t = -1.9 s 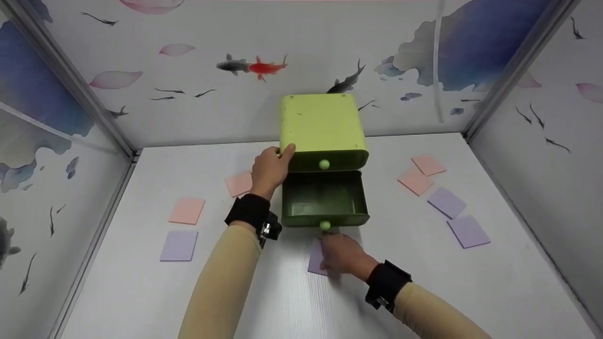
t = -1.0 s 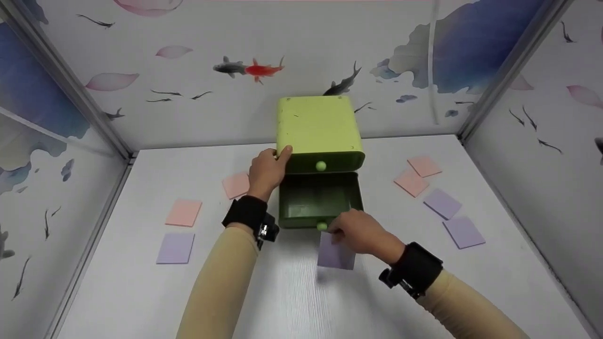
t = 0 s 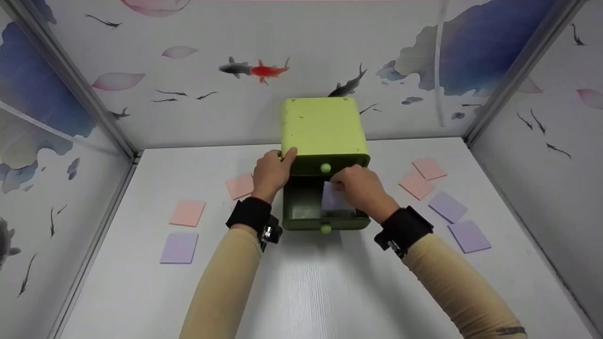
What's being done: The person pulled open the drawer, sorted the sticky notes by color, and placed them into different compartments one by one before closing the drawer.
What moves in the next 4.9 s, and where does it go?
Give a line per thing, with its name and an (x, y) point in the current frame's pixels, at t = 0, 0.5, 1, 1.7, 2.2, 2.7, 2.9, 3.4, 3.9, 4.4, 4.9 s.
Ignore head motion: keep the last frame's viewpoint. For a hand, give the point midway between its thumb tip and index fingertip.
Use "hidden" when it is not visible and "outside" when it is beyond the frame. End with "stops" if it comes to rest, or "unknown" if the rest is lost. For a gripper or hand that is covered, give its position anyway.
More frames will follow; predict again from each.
purple sticky note pad: (337, 197) (335, 208) (335, 208) (342, 209) stops
purple sticky note pad: (448, 206) (448, 206) (448, 206) (448, 206) (448, 206) (446, 205) (446, 205) (445, 204) (436, 209) (422, 217) (420, 217)
right hand: (337, 189) (341, 204) (340, 202) (348, 194) (389, 192) (429, 201) (434, 205) (434, 219) (431, 216) (418, 219) (417, 220)

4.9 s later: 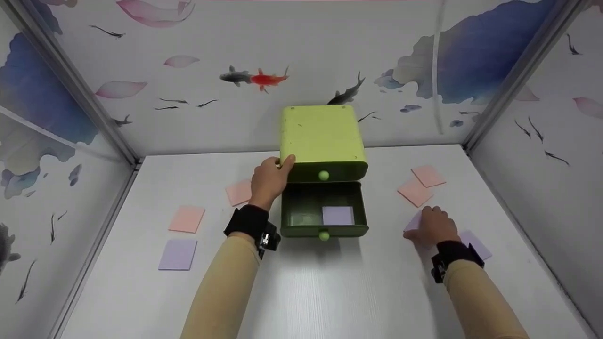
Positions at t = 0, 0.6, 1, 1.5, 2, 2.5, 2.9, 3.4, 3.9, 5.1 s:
purple sticky note pad: (418, 224) (416, 228) (405, 211) (387, 197) (369, 195) (332, 203) (309, 210) (301, 215) stops
right hand: (416, 228) (419, 214) (406, 198) (390, 182) (368, 183) (331, 194) (308, 200) (304, 209) (303, 207) (355, 190)

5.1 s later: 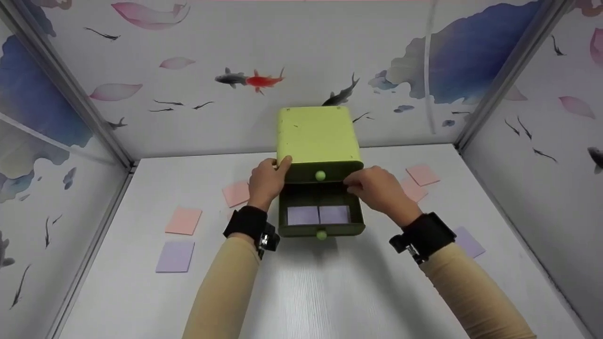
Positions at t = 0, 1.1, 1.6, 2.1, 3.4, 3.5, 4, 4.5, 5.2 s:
purple sticky note pad: (467, 243) (467, 243) (452, 242) (446, 242) (432, 234) (427, 230) (409, 210) (388, 202) (341, 202)
right hand: (351, 189) (451, 224) (453, 242) (445, 240) (432, 217) (427, 212) (406, 193) (382, 185) (333, 189)

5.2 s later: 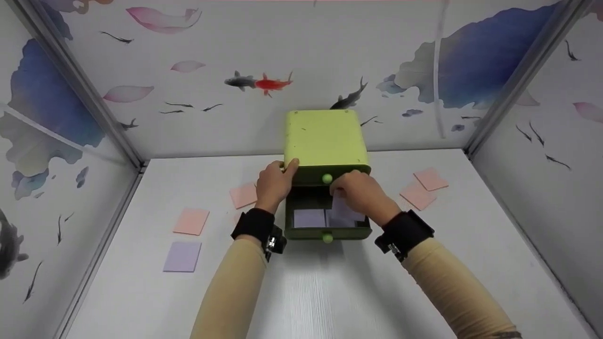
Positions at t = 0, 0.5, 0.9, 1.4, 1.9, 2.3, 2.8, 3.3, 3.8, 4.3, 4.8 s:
purple sticky note pad: (348, 205) (340, 215) stops
purple sticky note pad: hidden hidden hidden hidden hidden (272, 185) (272, 185) (272, 185) (271, 190) (269, 209) (274, 209)
left hand: (296, 164) (296, 164) (296, 164) (296, 163) (295, 162) (281, 169) (273, 195) (280, 204) (279, 208) (272, 219) (278, 213)
right hand: (340, 193) (334, 206) (336, 209) (342, 198) (370, 189) (373, 172) (369, 168) stops

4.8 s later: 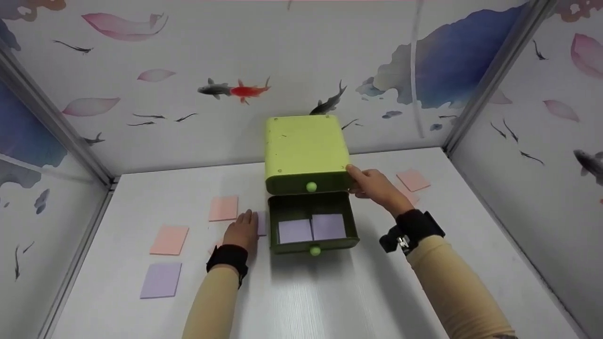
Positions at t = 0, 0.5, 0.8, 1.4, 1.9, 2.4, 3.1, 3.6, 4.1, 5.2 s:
purple sticky note pad: (257, 223) (259, 226) (258, 227) (252, 229) (243, 225) (240, 210) (276, 217) (291, 225) (294, 225) (296, 228)
left hand: (262, 225) (262, 226) (260, 226) (255, 214) (248, 207) (248, 192) (283, 201) (300, 207) (300, 209) (301, 215)

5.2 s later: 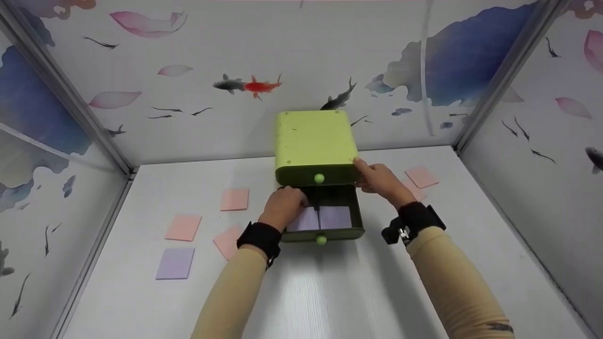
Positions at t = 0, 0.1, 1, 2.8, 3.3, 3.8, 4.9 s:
purple sticky note pad: (175, 264) (175, 264) (175, 264) hidden (181, 267) (182, 267) (211, 235)
left hand: (308, 206) (308, 206) (281, 216) unknown

